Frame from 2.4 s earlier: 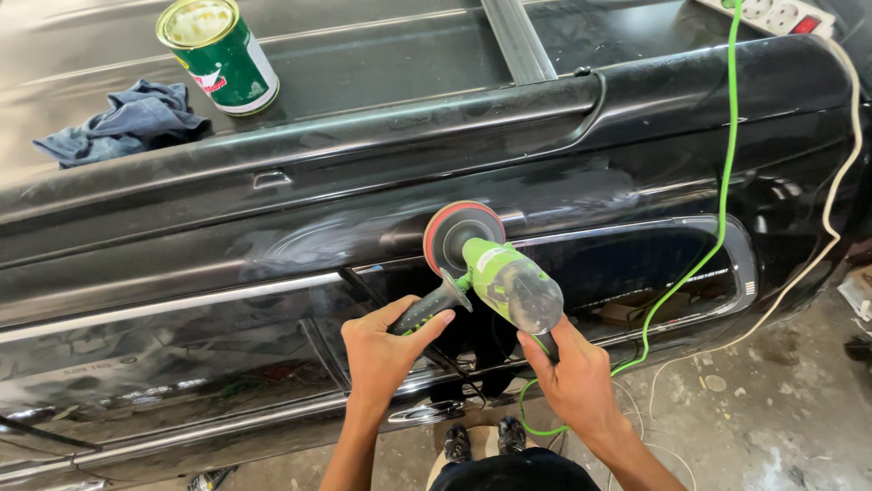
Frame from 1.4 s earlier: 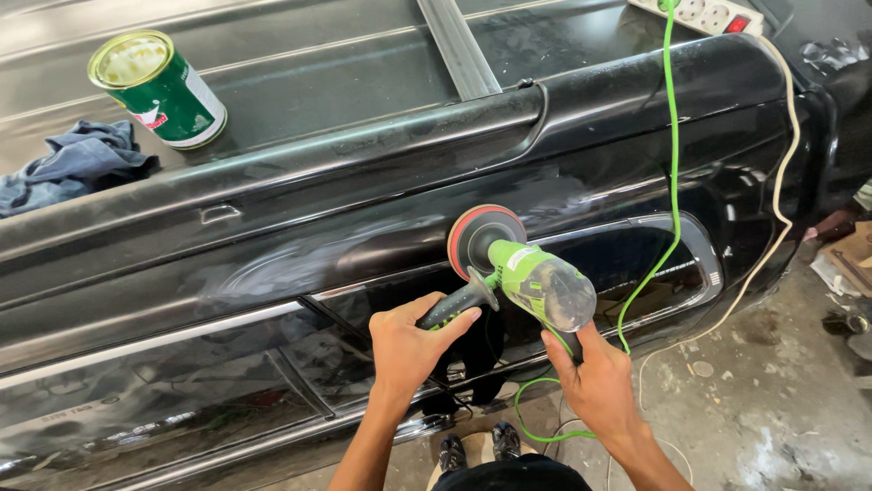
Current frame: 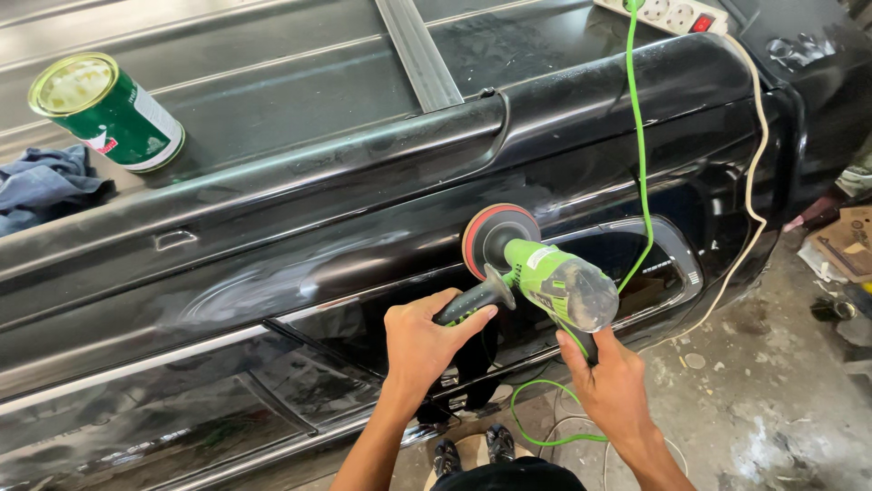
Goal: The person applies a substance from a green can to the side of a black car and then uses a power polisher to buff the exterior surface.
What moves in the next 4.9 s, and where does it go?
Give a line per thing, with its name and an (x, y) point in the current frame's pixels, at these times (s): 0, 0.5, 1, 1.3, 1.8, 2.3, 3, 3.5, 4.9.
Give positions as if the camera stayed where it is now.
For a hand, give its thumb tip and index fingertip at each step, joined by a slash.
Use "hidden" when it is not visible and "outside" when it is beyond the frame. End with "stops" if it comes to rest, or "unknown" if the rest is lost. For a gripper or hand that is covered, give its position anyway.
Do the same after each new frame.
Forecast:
green power polisher: (541, 273) (567, 262) (591, 255) (585, 248) (512, 269) (431, 299) (330, 348) (334, 358) (382, 339)
left hand: (490, 309)/(471, 298) (517, 298)/(496, 286) (540, 288)/(514, 286) (538, 286)/(508, 277) (458, 313)/(432, 293) (374, 351)/(353, 334) (282, 405)/(259, 388) (288, 421)/(272, 408) (336, 397)/(318, 383)
right hand: (562, 338)/(576, 312) (585, 328)/(601, 302) (606, 323)/(624, 298) (602, 310)/(618, 287) (535, 331)/(545, 309) (462, 358)/(473, 340) (373, 406)/(378, 372) (376, 421)/(385, 379) (420, 398)/(431, 361)

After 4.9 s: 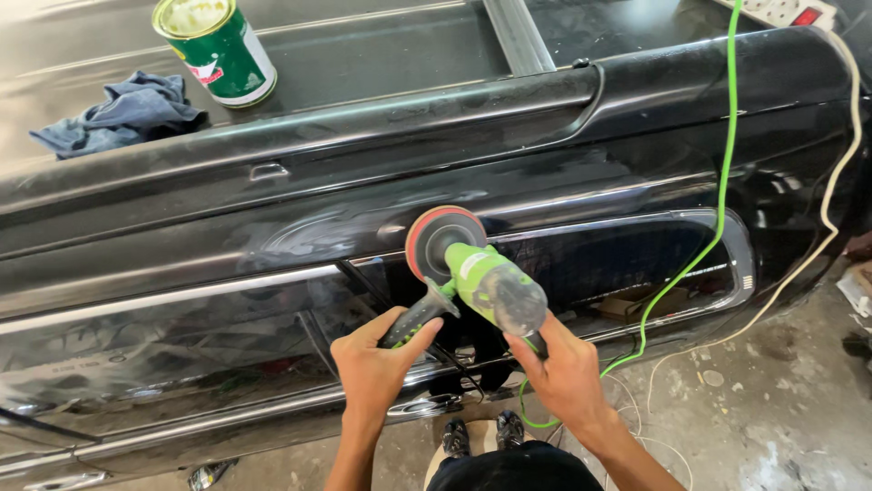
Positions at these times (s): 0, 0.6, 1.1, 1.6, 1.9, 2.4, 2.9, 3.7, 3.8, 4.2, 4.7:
green power polisher: (478, 276) (544, 256) (427, 264) (565, 249) (624, 239) (685, 226) (639, 223) (496, 247) (481, 249) (426, 265) (408, 259)
left hand: (433, 322)/(413, 309) (493, 294)/(472, 284) (387, 317)/(365, 306) (519, 291)/(496, 285) (580, 271)/(552, 264) (639, 252)/(604, 246) (592, 254)/(559, 246) (444, 290)/(423, 278) (430, 295)/(409, 285) (379, 314)/(361, 301) (371, 315)/(350, 305)
right hand: (509, 336)/(523, 303) (564, 319)/(578, 296) (472, 330)/(484, 280) (590, 314)/(606, 287) (642, 305)/(658, 284) (693, 289)/(710, 270) (651, 288)/(670, 263) (522, 306)/(537, 279) (508, 309)/(525, 282) (460, 324)/(475, 285) (443, 316)/(458, 267)

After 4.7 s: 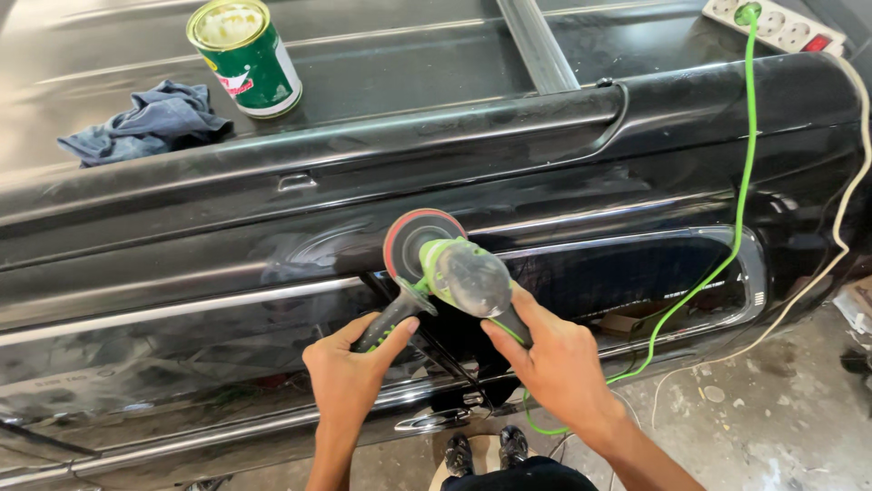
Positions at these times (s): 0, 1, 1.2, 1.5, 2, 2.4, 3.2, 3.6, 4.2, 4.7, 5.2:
green power polisher: (448, 269) (599, 235) (620, 231) (649, 225) (682, 220) (709, 206) (667, 166) (631, 163) (581, 172) (538, 179) (484, 189)
left hand: (409, 324)/(385, 314) (555, 275)/(527, 268) (574, 270)/(547, 266) (604, 261)/(574, 258) (640, 253)/(606, 250) (671, 240)/(636, 235) (635, 209)/(607, 227) (599, 213)/(575, 230) (548, 229)/(527, 241) (503, 239)/(487, 252) (452, 256)/(437, 261)
right hand: (487, 326)/(501, 277) (628, 296)/(646, 268) (646, 291)/(665, 266) (673, 288)/(692, 268) (704, 285)/(725, 256) (735, 271)/(758, 243) (711, 214)/(742, 187) (679, 211)/(707, 181) (632, 217)/(659, 182) (587, 224)/(613, 186) (534, 229)/(550, 192)

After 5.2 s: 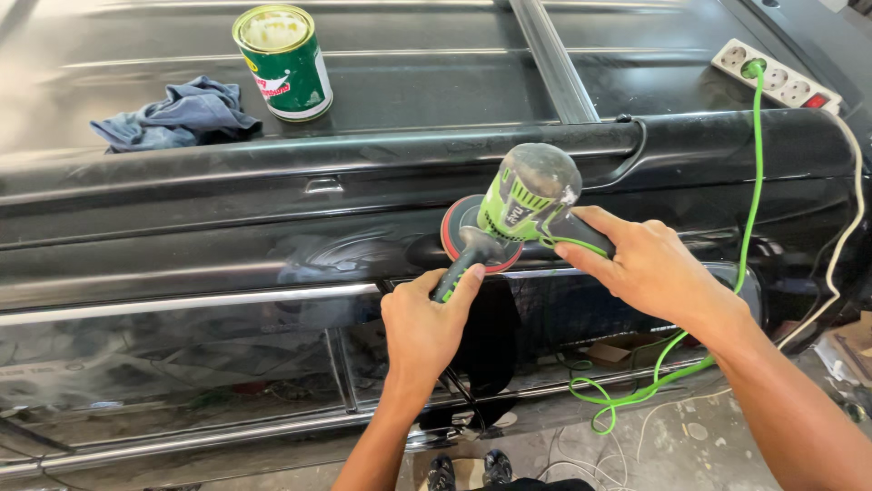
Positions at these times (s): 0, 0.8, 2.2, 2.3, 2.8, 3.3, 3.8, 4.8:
green power polisher: (511, 209) (436, 216) (569, 211) (585, 212) (625, 210) (658, 205) (693, 201) (763, 217)
left hand: (478, 268)/(459, 273) (406, 279)/(385, 287) (537, 268)/(510, 274) (552, 267)/(525, 276) (592, 262)/(562, 270) (621, 254)/(590, 263) (658, 246)/(625, 265) (728, 248)/(679, 260)
right hand: (557, 249)/(571, 217) (486, 247)/(493, 214) (612, 251)/(622, 222) (626, 253)/(636, 225) (665, 256)/(677, 226) (695, 251)/(706, 222) (727, 250)/(740, 227) (792, 273)/(805, 256)

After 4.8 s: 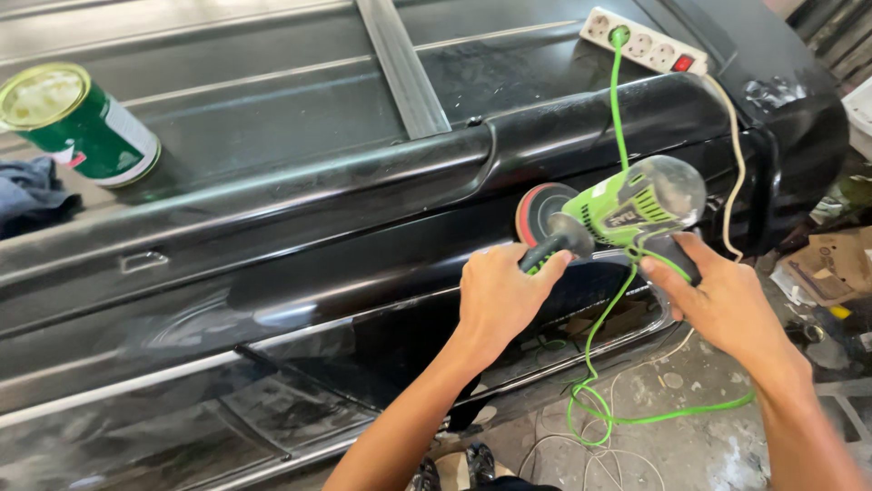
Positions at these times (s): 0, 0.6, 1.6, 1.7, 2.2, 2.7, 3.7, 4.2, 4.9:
green power polisher: (608, 213) (514, 235) (215, 323) (189, 333) (296, 329) (204, 358) (281, 385) (319, 396) (395, 370)
left hand: (567, 259)/(531, 275) (467, 294)/(443, 312) (180, 415)/(191, 405) (161, 422)/(171, 414) (249, 416)/(258, 405) (171, 445)/(170, 431) (233, 455)/(217, 438) (271, 466)/(249, 449) (335, 432)/(308, 412)
right hand: (647, 267)/(667, 240) (558, 292)/(587, 257) (280, 360)/(305, 305) (250, 371)/(272, 311) (351, 381)/(379, 323) (262, 407)/(287, 349) (325, 450)/(336, 397) (364, 459)/(375, 410) (427, 433)/(440, 406)

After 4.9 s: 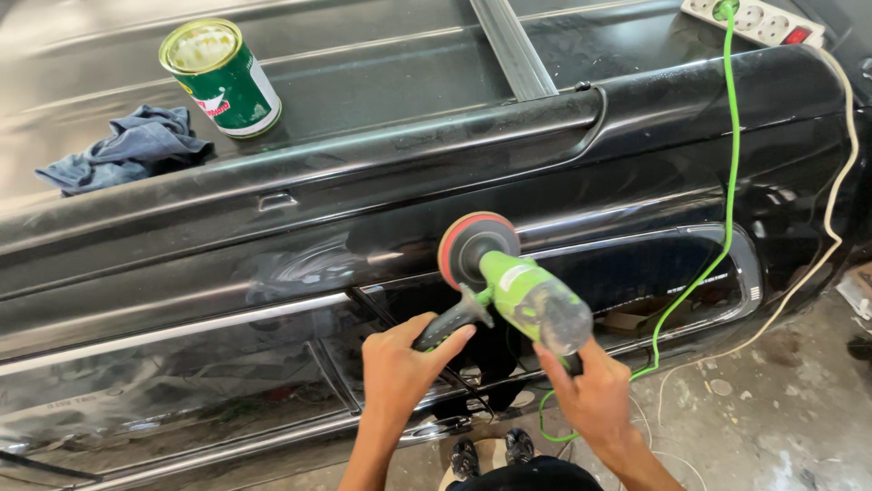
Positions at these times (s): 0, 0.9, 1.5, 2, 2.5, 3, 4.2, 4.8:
green power polisher: (518, 286) (504, 286) (617, 271) (678, 257) (731, 247) (716, 224) (457, 280) (441, 246)
left hand: (468, 329)/(439, 315) (461, 339)/(433, 331) (570, 305)/(540, 308) (638, 284)/(598, 286) (693, 268)/(645, 267) (671, 251)/(629, 250) (415, 337)/(395, 327) (401, 305)/(381, 313)
right hand: (540, 347)/(554, 324) (537, 348)/(551, 313) (632, 330)/(647, 309) (686, 318)/(706, 296) (733, 306)/(745, 295) (720, 282)/(738, 266) (495, 336)/(506, 300) (483, 300)/(505, 267)

